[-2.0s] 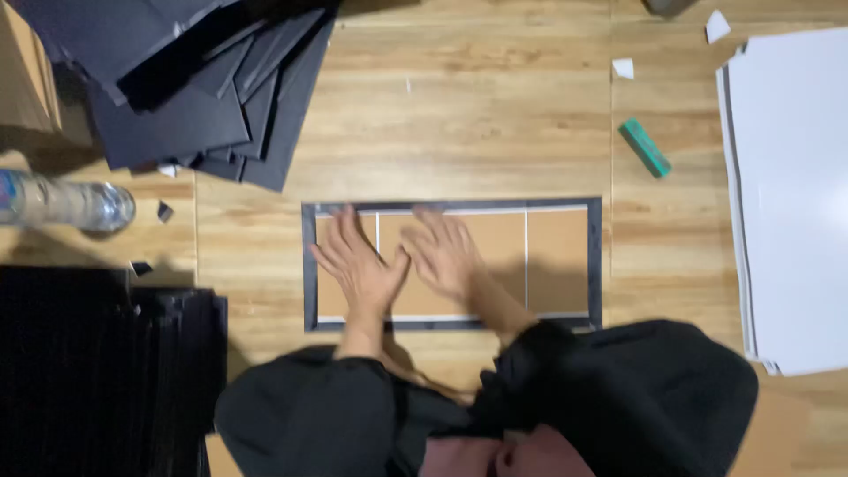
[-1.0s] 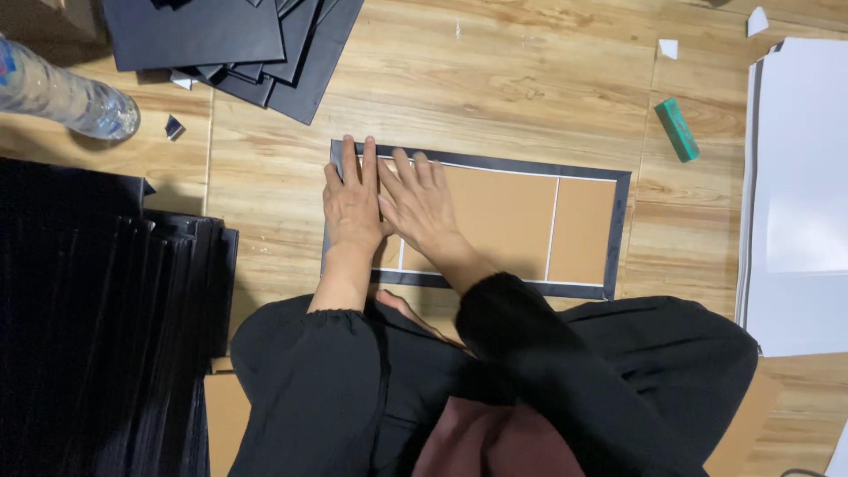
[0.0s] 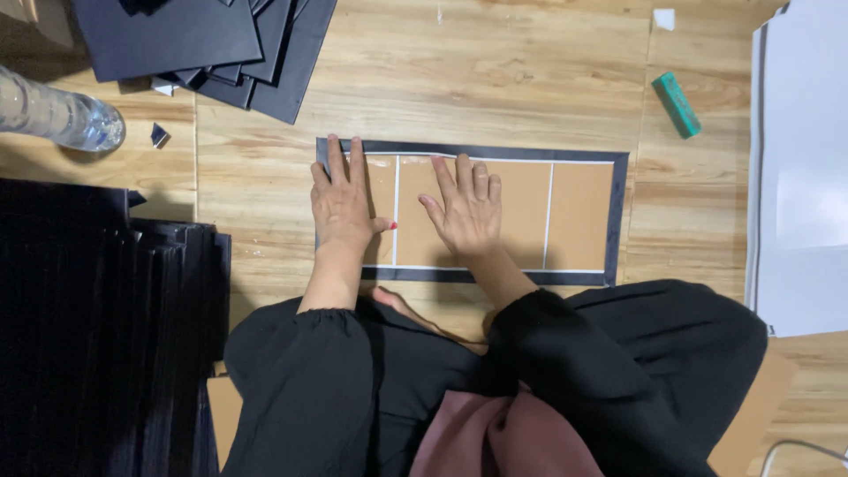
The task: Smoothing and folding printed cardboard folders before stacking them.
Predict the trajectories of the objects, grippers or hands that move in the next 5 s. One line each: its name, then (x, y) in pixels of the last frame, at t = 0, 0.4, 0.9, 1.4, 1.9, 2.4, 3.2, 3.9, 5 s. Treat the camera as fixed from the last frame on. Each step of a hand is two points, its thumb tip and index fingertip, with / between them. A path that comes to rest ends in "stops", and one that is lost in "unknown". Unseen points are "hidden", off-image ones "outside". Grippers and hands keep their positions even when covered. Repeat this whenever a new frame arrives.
small green rectangular smoothing tool: (677, 105) (677, 105) (645, 88) (423, 154) (438, 179) (381, 158) (360, 143) (417, 175) (485, 178)
left hand: (389, 227)/(354, 139) (382, 232)/(377, 150) (386, 232)/(382, 153) (388, 233)/(349, 154) (385, 237)/(352, 151) (385, 232)/(329, 138) (386, 232)/(309, 136) (384, 233)/(353, 144) (382, 231)/(351, 149)
right hand: (419, 197)/(435, 158) (435, 204)/(458, 178) (659, 113)/(664, 84) (429, 157)/(424, 146) (450, 182)/(445, 177) (396, 169)/(387, 160) (374, 148)/(363, 140) (431, 188)/(423, 163) (492, 187)/(486, 175)

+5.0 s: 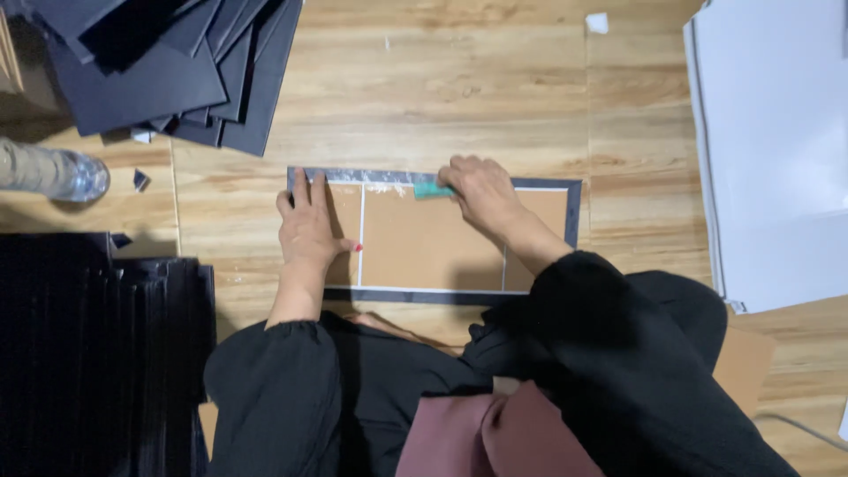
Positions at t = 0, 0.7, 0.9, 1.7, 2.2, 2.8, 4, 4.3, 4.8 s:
black-edged brown cardboard folder: (432, 238) (432, 238) (432, 238) (432, 238) (432, 238) (438, 235) (484, 199) stops
small green rectangular smoothing tool: (443, 189) (429, 189) (433, 177) (401, 212) (361, 190) (498, 207) (463, 152) (472, 151) (578, 167)
left hand: (354, 248)/(317, 176) (355, 251)/(318, 183) (355, 251)/(319, 184) (354, 252)/(318, 187) (357, 247)/(300, 172) (361, 247)/(284, 178) (377, 268)/(340, 195) (373, 270)/(336, 197) (368, 266)/(335, 195)
right hand: (451, 197)/(444, 186) (436, 198)/(435, 191) (438, 186)/(440, 174) (414, 223)/(406, 203) (373, 198)/(365, 182) (517, 215)/(520, 199) (463, 164)/(461, 153) (475, 170)/(474, 151) (576, 183)/(585, 160)

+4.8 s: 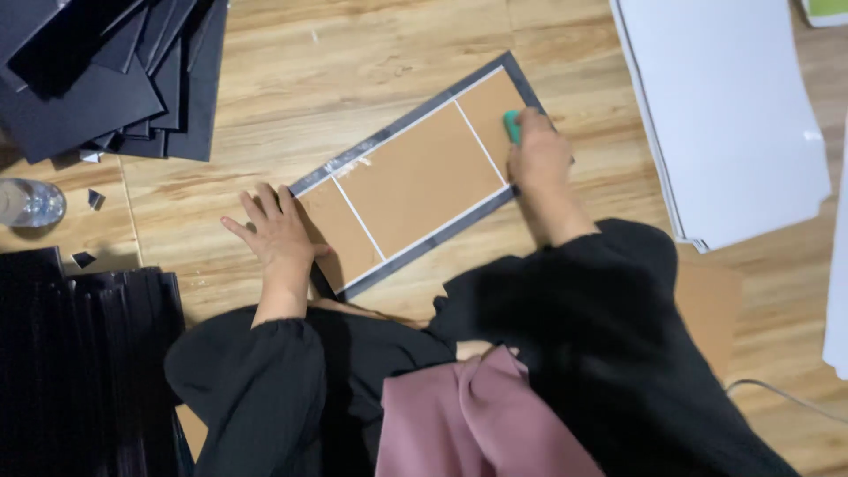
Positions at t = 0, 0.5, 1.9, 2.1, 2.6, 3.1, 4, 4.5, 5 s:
black-edged brown cardboard folder: (421, 179) (421, 183) (434, 190) (422, 182) (422, 170) (402, 175) (389, 185) (381, 110) (345, 139)
small green rectangular smoothing tool: (515, 131) (406, 251) (638, 107) (640, 108) (644, 114) (603, 128) (584, 117) (576, 124) (550, 133)
left hand: (323, 255)/(280, 188) (314, 274)/(320, 219) (358, 220)/(310, 171) (349, 203)/(311, 166) (272, 235)/(306, 191) (407, 261)/(386, 209) (370, 188)/(356, 117) (377, 166)/(384, 137) (319, 209)/(269, 180)
right hand: (516, 148)/(520, 123) (421, 262)/(405, 261) (641, 105)/(634, 103) (645, 111)/(643, 102) (647, 117)/(651, 104) (604, 127)/(604, 122) (581, 115)/(591, 112) (572, 123)/(584, 120) (547, 134)/(557, 125)

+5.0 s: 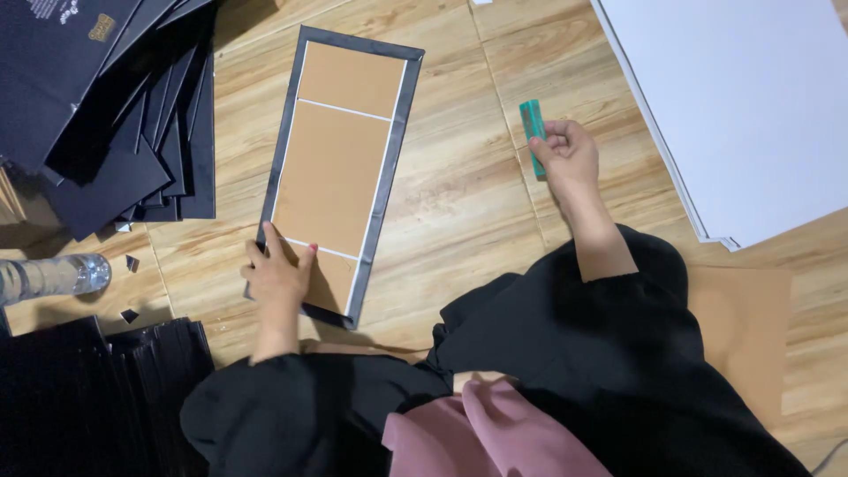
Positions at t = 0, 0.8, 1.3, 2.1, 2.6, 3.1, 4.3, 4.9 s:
black-edged brown cardboard folder: (334, 176) (335, 172) (346, 175) (346, 175) (326, 179) (323, 178) (356, 209) (364, 206)
small green rectangular smoothing tool: (535, 139) (386, 149) (409, 196) (460, 255) (460, 228) (470, 220) (507, 213) (528, 220)
left hand: (314, 248)/(266, 228) (384, 293)/(341, 222) (382, 299)/(347, 228) (380, 301)/(346, 232) (404, 277)/(352, 227) (406, 275)/(353, 223) (339, 278)/(321, 265) (356, 263)/(346, 256)
right hand: (531, 141)/(542, 129) (398, 163)/(386, 139) (421, 210)/(410, 194) (467, 270)/(459, 246) (471, 245)/(465, 224) (481, 241)/(474, 219) (515, 237)/(518, 196) (458, 279)/(458, 275)

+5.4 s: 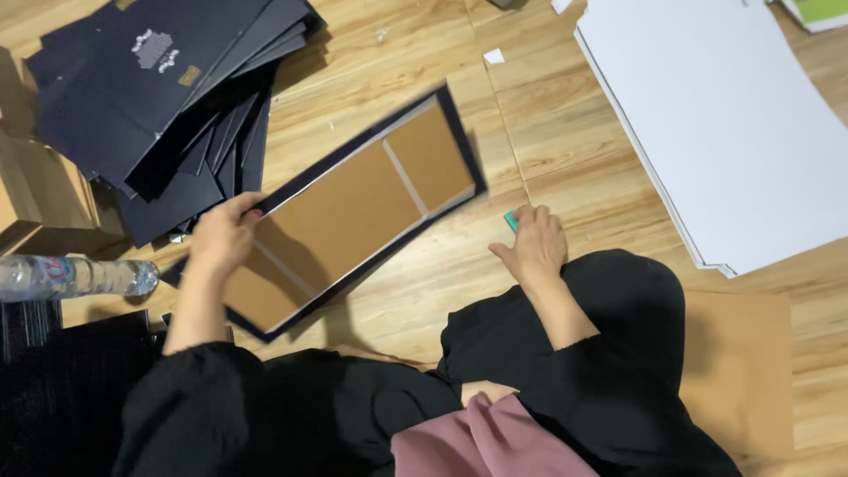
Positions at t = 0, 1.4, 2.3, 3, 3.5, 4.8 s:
black-edged brown cardboard folder: (338, 215) (348, 250) (355, 253) stops
small green rectangular smoothing tool: (517, 228) (477, 237) (539, 226) (525, 245) (525, 251) (521, 258)
left hand: (258, 212)/(262, 197) (420, 261)/(391, 225) (216, 473)/(216, 470) outside outside outside
right hand: (494, 249)/(516, 219) (486, 246)/(473, 234) (537, 235)/(545, 222) (542, 232)/(536, 246) (531, 248)/(521, 254) (524, 251)/(521, 268)

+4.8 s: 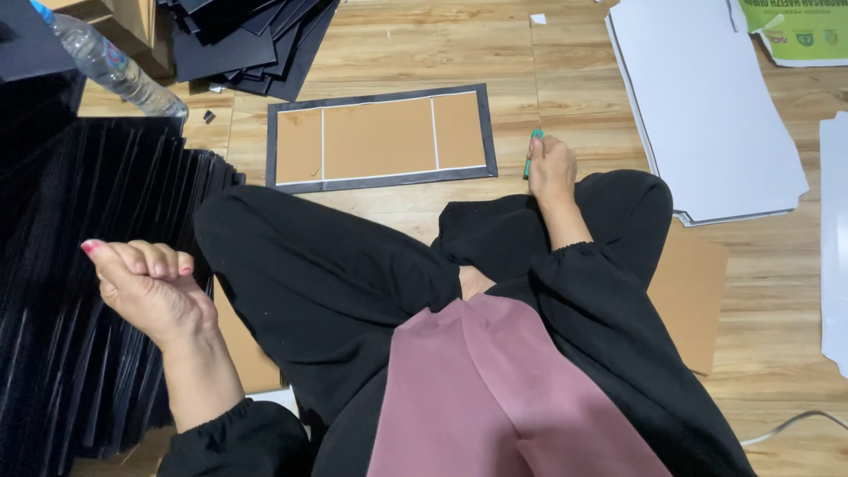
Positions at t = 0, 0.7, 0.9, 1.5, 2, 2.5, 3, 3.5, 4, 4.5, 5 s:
black-edged brown cardboard folder: (380, 138) (380, 138) (380, 138) (409, 118) (404, 115) (401, 111) (401, 111) (405, 117) stops
small green rectangular smoothing tool: (533, 154) (537, 130) (539, 125) (537, 142) (439, 65) (420, 75) (420, 79) (403, 38) (414, 66) (486, 133) (517, 165)
left hand: (83, 246)/(139, 273) (248, 127)/(267, 141) (276, 109)/(297, 138) (455, 129)/(438, 90) (432, 154)/(393, 95) (429, 154)/(391, 95) (431, 152)/(391, 94) (427, 164)/(398, 100) stops
right hand: (538, 142)/(531, 160) (523, 134)/(520, 137) (521, 125)/(516, 137) (521, 157)/(541, 140) (443, 77)/(433, 51) (430, 75)/(420, 75) (433, 84)/(420, 77) (410, 53)/(402, 22) (417, 66)/(411, 64) (490, 135)/(486, 132) (525, 166)/(516, 160)

